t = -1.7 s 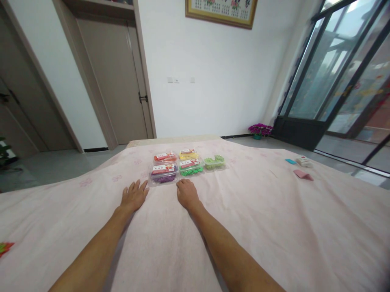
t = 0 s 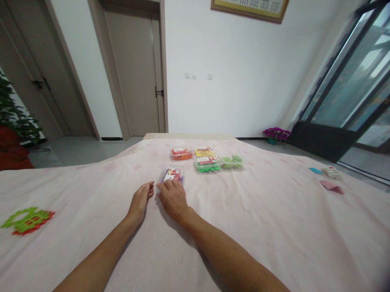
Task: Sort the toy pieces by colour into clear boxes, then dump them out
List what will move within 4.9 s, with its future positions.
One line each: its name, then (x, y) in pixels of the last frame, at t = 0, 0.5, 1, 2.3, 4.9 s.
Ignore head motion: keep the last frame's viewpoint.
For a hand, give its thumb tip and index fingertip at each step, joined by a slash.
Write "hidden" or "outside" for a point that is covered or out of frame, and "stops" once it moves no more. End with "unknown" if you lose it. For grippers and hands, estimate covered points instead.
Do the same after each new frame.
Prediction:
clear plastic box (purple set): (172, 179) (160, 178) (162, 180) (157, 181) (140, 175)
clear labelled lid (purple set): (172, 174) (160, 175) (162, 176) (158, 177) hidden
purple toy pieces: (172, 180) (156, 179) (157, 181) (153, 182) (154, 183)
left hand: (151, 184)/(154, 184) (148, 184)/(146, 182) (151, 184)/(151, 184) (150, 180)/(143, 171) (147, 181)/(138, 169)
right hand: (157, 194)/(158, 186) (147, 197)/(151, 193) (151, 192)/(154, 195) (156, 187)/(154, 190) unknown

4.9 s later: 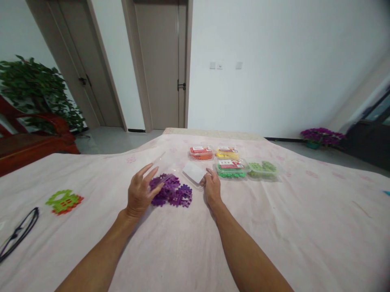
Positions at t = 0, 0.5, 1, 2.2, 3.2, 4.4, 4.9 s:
clear plastic box (purple set): (157, 174) (158, 169) (164, 175) (173, 184) (187, 195) (118, 175) (110, 168)
clear labelled lid (purple set): hidden (200, 172) (169, 166) (174, 177) (189, 187) (120, 168) (109, 164)
purple toy pieces: (171, 191) (169, 204) stops
left hand: (163, 183)/(155, 169) (148, 168)/(142, 166) (160, 170)/(156, 166) (167, 173)/(163, 165) (177, 186)/(174, 169) (119, 165)/(111, 162) (121, 177)/(125, 173)

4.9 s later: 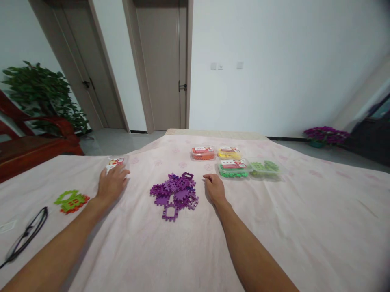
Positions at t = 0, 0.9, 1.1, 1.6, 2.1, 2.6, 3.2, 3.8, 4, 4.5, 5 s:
purple toy pieces: (174, 194) (189, 202) (192, 200) (197, 197) stops
clear plastic box (green set): (233, 170) (235, 169) (234, 168) (203, 174) (184, 172) (191, 172) (190, 171) (185, 171) (183, 171) (186, 172) (185, 169)
clear labelled lid (green set): (232, 164) (234, 163) (233, 163) (202, 168) (184, 167) (192, 167) (192, 165) stops
bright green toy discs: (233, 173) (244, 173) (243, 172) (203, 177) (184, 176) (185, 174) (183, 173) (186, 177) (184, 174) (187, 171) (188, 168)
left hand: (125, 177)/(129, 173) (196, 197)/(198, 185) (194, 190)/(198, 185) (185, 178)/(187, 176) (172, 166)/(171, 161) (176, 171)/(181, 166) (187, 183)/(177, 165) (187, 186)/(184, 170) (184, 183)/(179, 168) (176, 177)/(177, 172) (179, 176)/(180, 169)
right hand: (209, 180)/(204, 177) (219, 170)/(219, 167) (218, 169)/(217, 166) (221, 160)/(219, 158) (201, 171)/(199, 166) (182, 184)/(180, 172) (186, 180)/(183, 171) (186, 173)/(189, 174) (184, 177)/(186, 179) (180, 178)/(184, 181) (186, 180)/(185, 178)

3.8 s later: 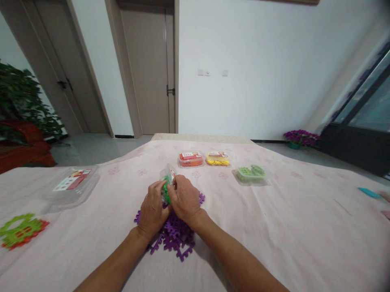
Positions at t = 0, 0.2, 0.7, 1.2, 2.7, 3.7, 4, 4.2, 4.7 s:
clear plastic box (green set): (167, 183) (164, 184) (168, 184) (167, 181) (156, 178) (163, 181) (166, 181) (164, 182) (166, 192)
clear labelled lid (green set): (171, 176) (170, 176) (173, 177) (172, 175) (185, 176) (172, 170) (169, 175) (167, 175) (168, 186)
bright green toy discs: (166, 192) (164, 189) (167, 185) (168, 182) (156, 185) (158, 206) stops
left hand: (171, 199)/(167, 181) (168, 195)/(162, 178) (158, 189)/(160, 183) (161, 188)/(164, 180) (144, 190)/(143, 167) unknown
right hand: (169, 185)/(173, 185) (167, 188)/(170, 191) (162, 191)/(167, 193) (169, 192)/(168, 190) (189, 187)/(188, 187) (164, 195)/(168, 195) (150, 213)/(160, 202) (157, 201)/(161, 196) (174, 177)/(174, 170)

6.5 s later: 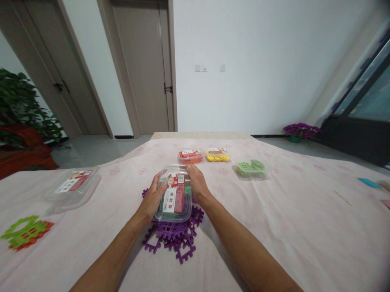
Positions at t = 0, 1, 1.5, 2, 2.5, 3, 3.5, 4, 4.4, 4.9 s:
clear plastic box (green set): (174, 195) (117, 182) (109, 179) (101, 184) stops
clear labelled lid (green set): (174, 192) (119, 176) (110, 173) (101, 178) stops
bright green toy discs: (177, 199) (177, 199) (177, 199) (177, 199) (167, 196) (140, 198) stops
clear plastic box (lime set): (250, 170) (250, 170) (250, 170) (250, 170) (250, 172) (168, 185) (172, 181) (170, 180) (170, 184) (170, 188)
plain clear lid (lime set): (250, 166) (250, 166) (250, 166) (250, 166) (251, 167) (170, 178) (173, 177) (171, 176) (172, 178) (172, 182)
lime green toy pieces: (250, 169) (250, 169) (250, 169) (250, 169) (255, 168) (167, 187) (171, 181) (170, 181) (171, 188) (172, 191)
left hand: (170, 181)/(166, 171) (132, 187)/(129, 179) (113, 184)/(116, 175) (152, 185)/(152, 176) (189, 222)/(193, 206) (173, 194)/(160, 173) (171, 191)/(161, 173) (171, 190)/(163, 174) (172, 192)/(164, 173) (175, 195)/(167, 173)
right hand: (187, 165)/(181, 167) (197, 179)/(194, 175) (203, 179)/(197, 176) (235, 172)/(232, 165) (240, 169)/(240, 169) (177, 184)/(173, 179) (175, 196)/(173, 196) (177, 197)/(173, 194) (181, 193)/(178, 192) (179, 189)/(172, 174)

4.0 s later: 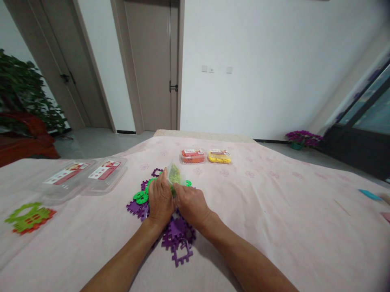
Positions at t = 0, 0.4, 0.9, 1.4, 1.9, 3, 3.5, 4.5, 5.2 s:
clear plastic box (lime set): (174, 177) (174, 181) (174, 184) (174, 186) (175, 186) (156, 180) (157, 186) (166, 185) (169, 186)
plain clear lid (lime set): (175, 174) (175, 175) (176, 179) (176, 183) (177, 184) (207, 167) (206, 175) (174, 180) (174, 180)
lime green toy pieces: (174, 178) (174, 185) (175, 188) (176, 189) (177, 189) (157, 178) (167, 192) (175, 218) hidden
left hand: (173, 187)/(167, 171) (173, 189)/(167, 169) (177, 193)/(171, 170) (176, 193)/(173, 172) (179, 192)/(176, 174) (154, 189)/(145, 165) (144, 190)/(165, 181) (170, 201)/(157, 178) (153, 188)/(159, 178)
right hand: (179, 194)/(175, 191) (183, 191)/(180, 190) (182, 186)/(176, 171) (180, 186)/(174, 176) (181, 185)/(175, 176) (212, 171)/(212, 164) (209, 175)/(211, 170) (168, 196)/(164, 186) (159, 206)/(155, 196)

